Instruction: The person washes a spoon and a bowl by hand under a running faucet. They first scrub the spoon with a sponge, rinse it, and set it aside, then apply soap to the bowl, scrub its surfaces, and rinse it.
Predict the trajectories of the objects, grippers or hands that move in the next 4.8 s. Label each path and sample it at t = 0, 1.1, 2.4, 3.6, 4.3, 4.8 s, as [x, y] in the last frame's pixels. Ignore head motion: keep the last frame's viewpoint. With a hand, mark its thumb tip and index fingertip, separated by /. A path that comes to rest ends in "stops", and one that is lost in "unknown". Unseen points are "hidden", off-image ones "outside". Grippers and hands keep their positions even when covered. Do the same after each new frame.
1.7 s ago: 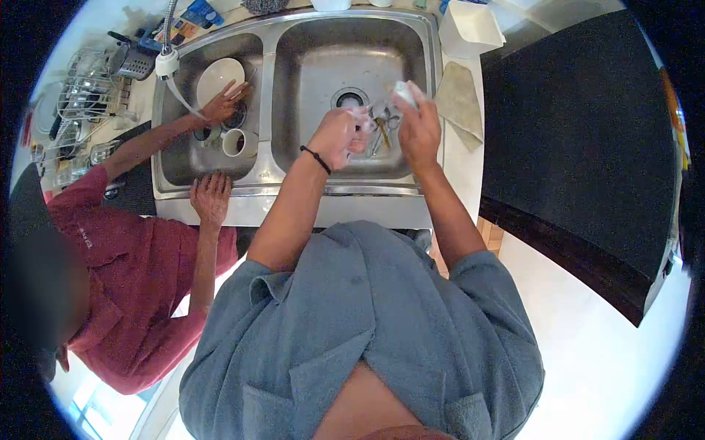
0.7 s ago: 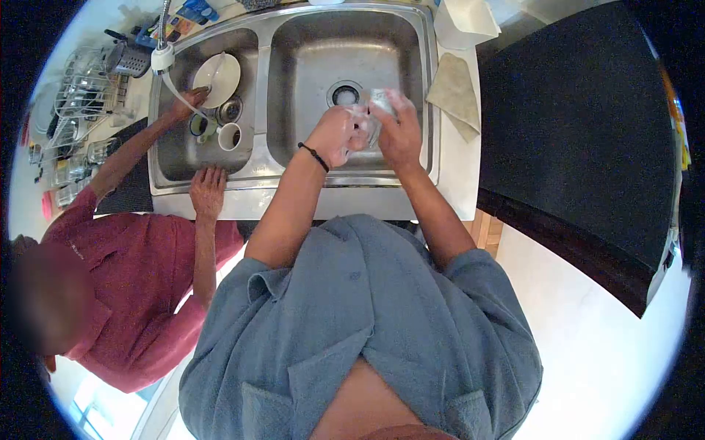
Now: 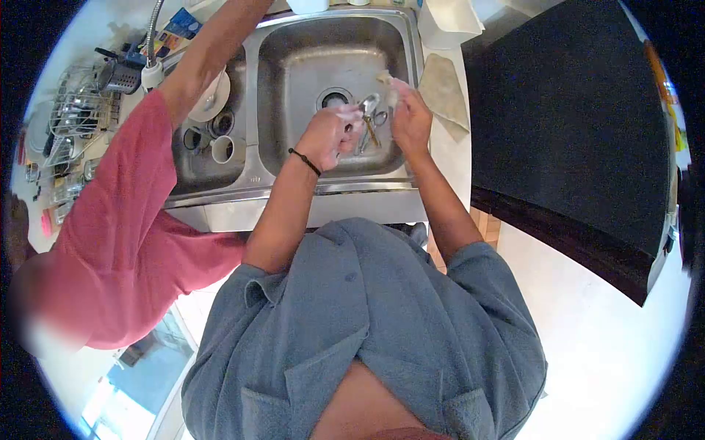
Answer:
small metal spoon: [359, 107] [395, 110] [382, 98] [380, 89] [384, 91] [364, 90]
soapy yellowish sponge: [389, 88] [419, 103] [394, 93] [401, 126] [398, 131] [395, 101]
left hand: [355, 113]/[358, 115] [386, 120]/[387, 115] [382, 109]/[381, 102] [362, 69]/[370, 68] [380, 80]/[385, 74] [348, 64]/[359, 63]
right hand: [399, 103]/[394, 82] [417, 117]/[414, 102] [403, 107]/[402, 91] [411, 127]/[400, 112] [409, 118]/[394, 110] [396, 102]/[397, 87]

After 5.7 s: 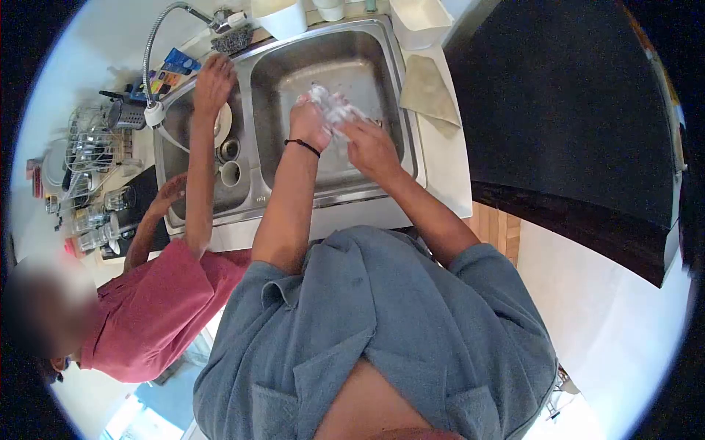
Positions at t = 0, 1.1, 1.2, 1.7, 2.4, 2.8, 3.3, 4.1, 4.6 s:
small metal spoon: [328, 108] [335, 113] [331, 112] [336, 120] [340, 119] [342, 118] [341, 114] [327, 110] [265, 115]
soapy yellowish sponge: [343, 115] [354, 91] [345, 104] [352, 98] [357, 99] [356, 96] [357, 98] [416, 15] [413, 18]
left hand: [323, 101]/[327, 90] [329, 121]/[342, 117] [328, 121]/[341, 116] [328, 127]/[339, 121] [336, 126]/[347, 118] [340, 122]/[349, 121] [339, 124]/[349, 114] [320, 111]/[332, 105] [268, 110]/[272, 109]
right hand: [358, 142]/[340, 126] [365, 109]/[347, 94] [358, 121]/[338, 108] [358, 118]/[340, 103] [366, 119]/[349, 105] [366, 116]/[344, 106] [370, 114]/[352, 98] [415, 5]/outside [285, 111]/[280, 104]

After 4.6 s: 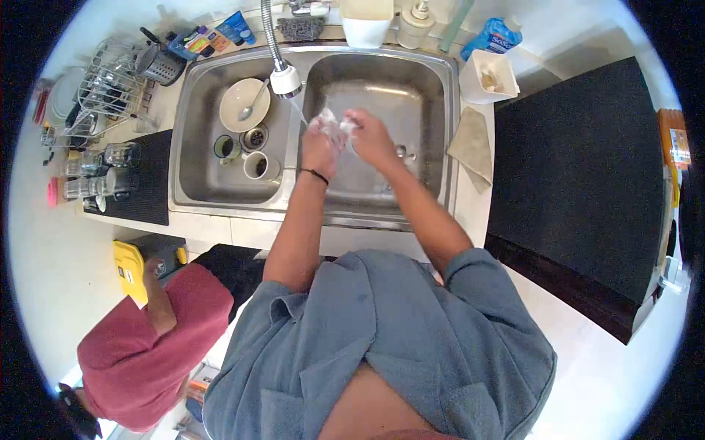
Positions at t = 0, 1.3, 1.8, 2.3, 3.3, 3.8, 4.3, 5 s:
small metal spoon: [327, 121] hidden hidden hidden [300, 127] [301, 127] [299, 133] [306, 123]
left hand: [333, 118]/[336, 118] [290, 80]/[309, 76] [308, 90]/[317, 84] [280, 103]/[304, 96] [301, 107]/[310, 97] [295, 103]/[302, 102] [286, 103]/[292, 102] [291, 101]/[303, 99]
right hand: [351, 125]/[346, 116] [292, 116]/[295, 95] [291, 128]/[299, 107] [288, 89]/[309, 69] [303, 120]/[300, 131] [311, 123]/[305, 134] [294, 97]/[300, 95] [320, 3]/[329, 1]

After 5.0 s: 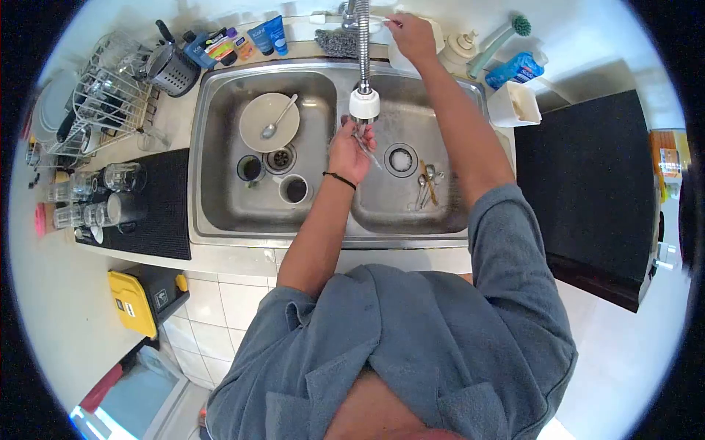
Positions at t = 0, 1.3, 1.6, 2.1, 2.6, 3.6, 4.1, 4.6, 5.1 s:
small metal spoon: [365, 147] [365, 156] [364, 155] [355, 165] [361, 170] [364, 158] [359, 161] [360, 163] [349, 162]
flexible faucet spout with white spray head: [365, 104] [365, 104] [365, 104] [364, 106] [385, 108] [379, 108] stops
left hand: [348, 123]/[361, 122] [351, 125]/[358, 127] [351, 126]/[359, 127] [347, 141]/[352, 140] [355, 145]/[359, 144] [367, 131]/[368, 131] [360, 138]/[363, 134] [359, 140]/[361, 136] [343, 138]/[347, 135]
right hand: [386, 23]/[390, 21] [384, 19]/[388, 18] [384, 19]/[389, 18] [354, 97]/[354, 91] [379, 85]/[373, 96] [389, 22]/[392, 18] [389, 18]/[391, 17] [391, 18]/[397, 15] [371, 106]/[367, 115]

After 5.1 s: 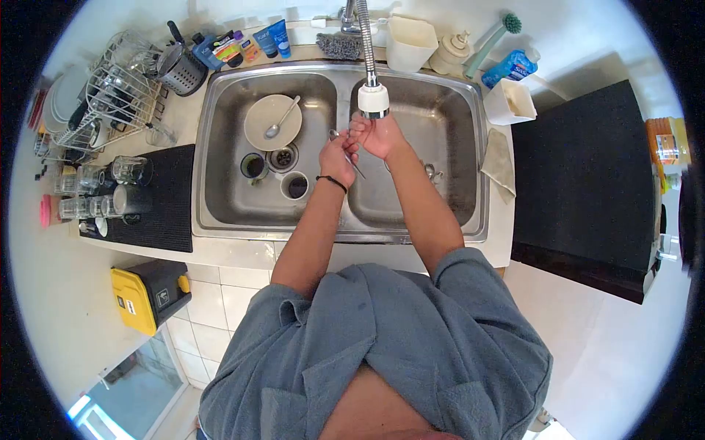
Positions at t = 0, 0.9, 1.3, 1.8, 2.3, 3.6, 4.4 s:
small metal spoon: [348, 157] [367, 126] [350, 118] [346, 120] [373, 120] [211, 137] [143, 65]
left hand: [342, 134]/[346, 131] [367, 116]/[370, 107] [343, 112]/[343, 103] [333, 120]/[328, 113] [359, 130]/[356, 128] [204, 156]/[214, 158] [201, 200]/[196, 193]
right hand: [368, 103]/[364, 110] [368, 134]/[365, 143] [359, 123]/[357, 130] [365, 114]/[359, 117] [387, 102]/[376, 102] [219, 125]/[230, 131] [151, 80]/[155, 76]

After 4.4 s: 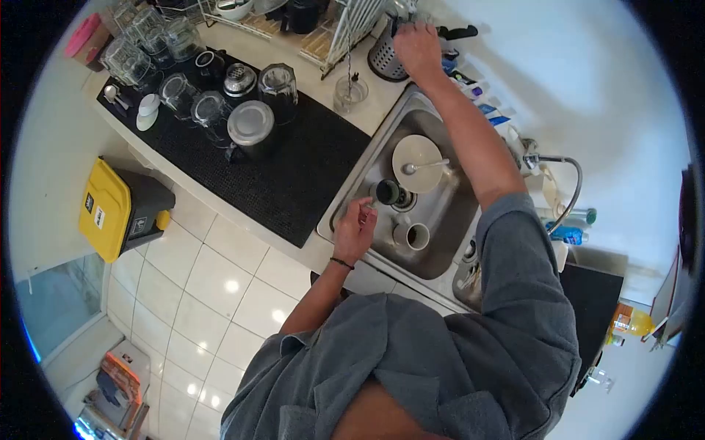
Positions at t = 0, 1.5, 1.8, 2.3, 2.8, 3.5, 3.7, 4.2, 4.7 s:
soapy yellowish sponge: [555, 257] [555, 257] [556, 254] [554, 249] [561, 247] [559, 183] [550, 177] [550, 176] [567, 220]
left hand: [374, 213]/[368, 200] [516, 212]/[510, 223] [509, 243]/[505, 233] [495, 272]/[494, 260] [493, 277]/[494, 263] [489, 274]/[492, 260] [486, 271]/[488, 256] [495, 272]/[497, 257] [498, 251]/[497, 240]
right hand: [402, 41]/[405, 42] [563, 271]/[562, 268] [555, 255]/[556, 252] [552, 251]/[553, 248] [556, 248]/[558, 241] [551, 187]/[559, 176] [546, 183]/[549, 171] [547, 179]/[553, 167] [561, 219]/[568, 208]

